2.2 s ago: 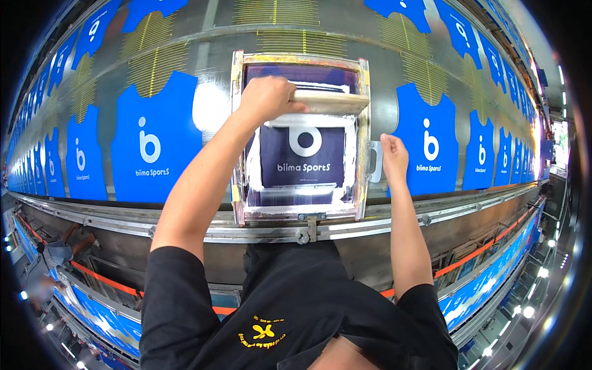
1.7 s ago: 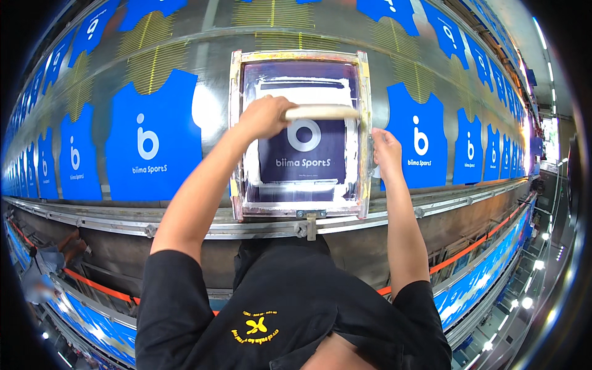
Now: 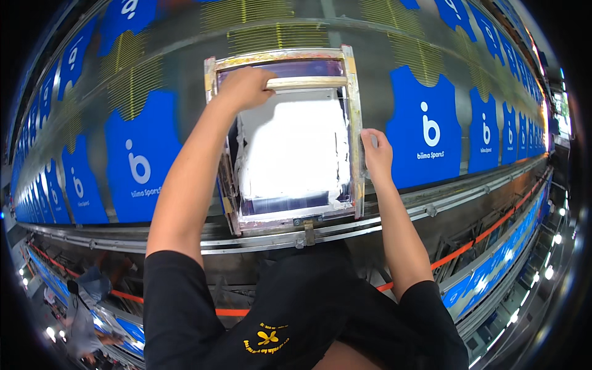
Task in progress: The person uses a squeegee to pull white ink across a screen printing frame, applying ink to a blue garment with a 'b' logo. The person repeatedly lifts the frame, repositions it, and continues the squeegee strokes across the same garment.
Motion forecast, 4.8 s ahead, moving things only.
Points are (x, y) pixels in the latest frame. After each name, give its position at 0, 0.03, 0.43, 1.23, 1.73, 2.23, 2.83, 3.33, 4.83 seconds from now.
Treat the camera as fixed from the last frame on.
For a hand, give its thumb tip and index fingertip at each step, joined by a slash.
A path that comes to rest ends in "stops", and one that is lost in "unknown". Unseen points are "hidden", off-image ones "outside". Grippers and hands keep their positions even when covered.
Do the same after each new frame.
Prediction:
screen printing frame: (288, 143) (288, 143) (289, 137) (289, 137) (289, 137) (289, 137) (289, 137) (289, 137) (223, 146)
wooden squeegee with orange blade: (296, 84) (295, 84) (281, 90) (295, 219) (294, 96) (298, 152) (304, 194) (306, 180) (236, 209)
left hand: (273, 95)/(272, 83) (272, 95)/(270, 82) (267, 104)/(250, 96) (272, 227)/(264, 212) (274, 109)/(261, 103) (275, 163)/(261, 156) (278, 199)/(275, 185) (298, 197)/(277, 182) (215, 221)/(221, 204)
right hand: (360, 130)/(368, 127) (360, 124)/(371, 119) (305, 100)/(314, 94) (329, 217)/(324, 209) (320, 104)/(325, 96) (327, 157)/(330, 145) (329, 194)/(329, 183) (323, 186)/(335, 175) (312, 120)/(314, 118)

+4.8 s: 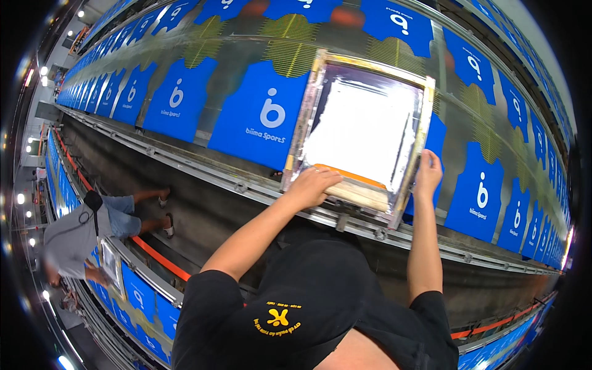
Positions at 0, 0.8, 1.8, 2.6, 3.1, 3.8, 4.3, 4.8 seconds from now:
screen printing frame: (359, 139) (280, 125) (276, 120) (276, 120) (276, 120) (276, 120) (276, 120) (286, 127)
wooden squeegee with orange blade: (350, 188) (286, 98) (262, 160) (293, 86) (271, 137) (261, 162) (264, 148) (292, 79)
left hand: (322, 191)/(339, 178) (266, 100)/(276, 94) (244, 164)/(251, 148) (276, 92)/(273, 87) (255, 137)/(253, 131) (245, 160)/(250, 150) (254, 153)/(246, 143) (283, 85)/(279, 76)
right hand: (424, 151)/(423, 152) (333, 134)/(337, 137) (281, 173)/(278, 161) (302, 95)/(311, 91) (289, 145)/(293, 137) (278, 174)/(279, 161) (271, 153)/(287, 154) (340, 135)/(343, 142)

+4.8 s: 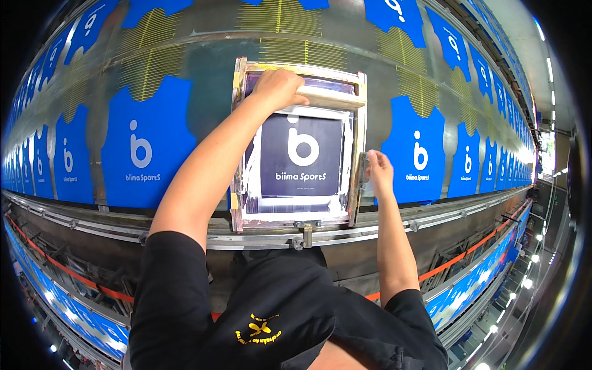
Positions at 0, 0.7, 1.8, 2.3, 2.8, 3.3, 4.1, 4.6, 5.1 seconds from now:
screen printing frame: (300, 148) (301, 151) (150, 141) (159, 146) (142, 149) stops
wooden squeegee with orange blade: (316, 97) (303, 212) (147, 208) (144, 99) (143, 97) (145, 207) (146, 108) (140, 167) (147, 160)
left hand: (306, 106)/(293, 92) (275, 220)/(290, 207) (136, 213)/(137, 207) (127, 111)/(130, 105) (134, 108)/(129, 105) (135, 219)/(133, 199) (133, 121)/(129, 116) (130, 175)/(124, 167) (132, 171)/(132, 158)
right hand: (371, 151)/(368, 153) (381, 143)/(381, 140) (219, 141)/(233, 136) (206, 149)/(217, 147) (155, 103)/(162, 93) (165, 220)/(157, 206) (162, 115)/(166, 106) (157, 169)/(158, 165) (166, 168)/(162, 158)

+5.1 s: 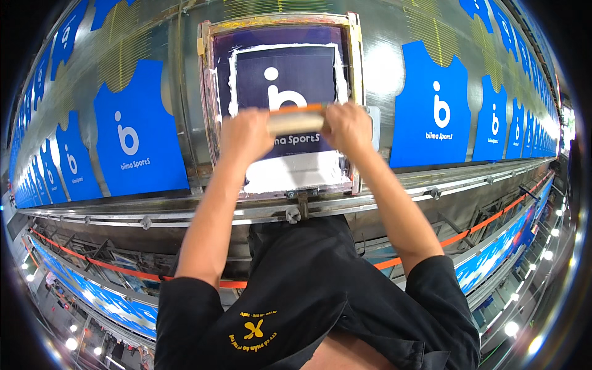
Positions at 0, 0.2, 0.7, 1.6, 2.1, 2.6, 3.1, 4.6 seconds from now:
screen printing frame: (284, 106) (284, 106) (284, 106) (290, 106) (220, 116) (143, 133) (153, 134) (149, 134)
wooden squeegee with orange blade: (296, 120) (296, 174) (300, 153) (296, 129) (232, 183) (149, 191) (132, 104) (131, 131)
left hand: (272, 133)/(266, 119) (276, 184)/(272, 166) (298, 171)/(277, 152) (273, 145)/(281, 125) (211, 195)/(217, 175) (138, 203)/(136, 188) (119, 119)/(122, 110) (126, 144)/(120, 137)
right hand: (324, 127)/(326, 117) (324, 176)/(325, 170) (314, 158)/(333, 147) (377, 96)/(375, 97) (313, 91)/(315, 89) (189, 118)/(199, 117) (192, 121)/(199, 119) (142, 134)/(148, 129)

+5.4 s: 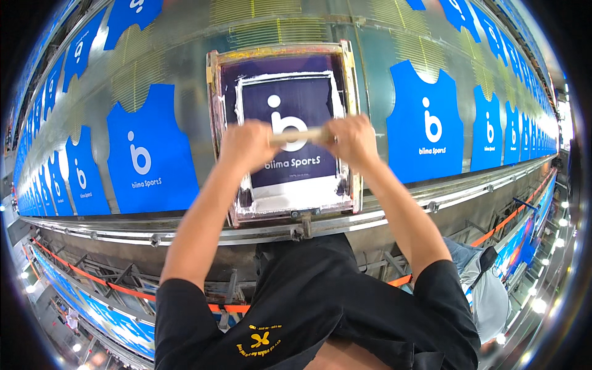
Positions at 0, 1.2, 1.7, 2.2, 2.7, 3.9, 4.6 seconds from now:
screen printing frame: (288, 135) (288, 135) (292, 132) (290, 133) (195, 144) (149, 159) (149, 159)
wooden squeegee with orange blade: (298, 136) (292, 179) (296, 76) (296, 195) (203, 203) (143, 109) (164, 214)
left hand: (283, 148)/(266, 143) (282, 192)/(264, 177) (276, 88)/(279, 75) (275, 211)/(289, 193) (193, 218)/(191, 197) (139, 120)/(133, 119) (156, 223)/(152, 208)
right hand: (321, 141)/(331, 137) (306, 173)/(322, 168) (367, 125)/(364, 128) (371, 113)/(372, 113) (266, 124)/(268, 124) (149, 113)/(158, 98) (185, 226)/(176, 215)

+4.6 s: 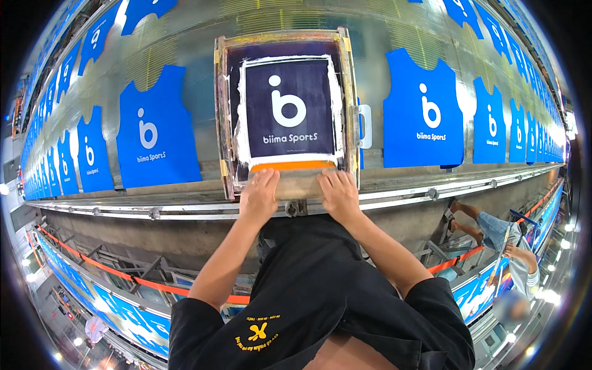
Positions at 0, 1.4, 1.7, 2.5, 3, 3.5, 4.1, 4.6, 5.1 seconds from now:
screen printing frame: (287, 113) (287, 113) (287, 113) (287, 113) (296, 110) (291, 111) (178, 123) (154, 134) (152, 136)
wooden squeegee with orange blade: (296, 179) (299, 70) (300, 92) (309, 151) (298, 56) (301, 169) (186, 182) (147, 153) (155, 91)
left hand: (275, 192)/(277, 172) (287, 82)/(267, 77) (283, 102)/(274, 96) (301, 167)/(286, 152) (284, 66)/(281, 58) (283, 183)/(292, 167) (170, 195)/(175, 176) (133, 163)/(136, 151) (142, 104)/(144, 99)
right hand: (324, 192)/(320, 178) (314, 77)/(328, 70) (318, 98)/(326, 90) (324, 153)/(339, 150) (369, 103)/(369, 108) (373, 91)/(372, 96) (234, 113)/(244, 111) (197, 122)/(207, 123) (187, 110)/(204, 105)

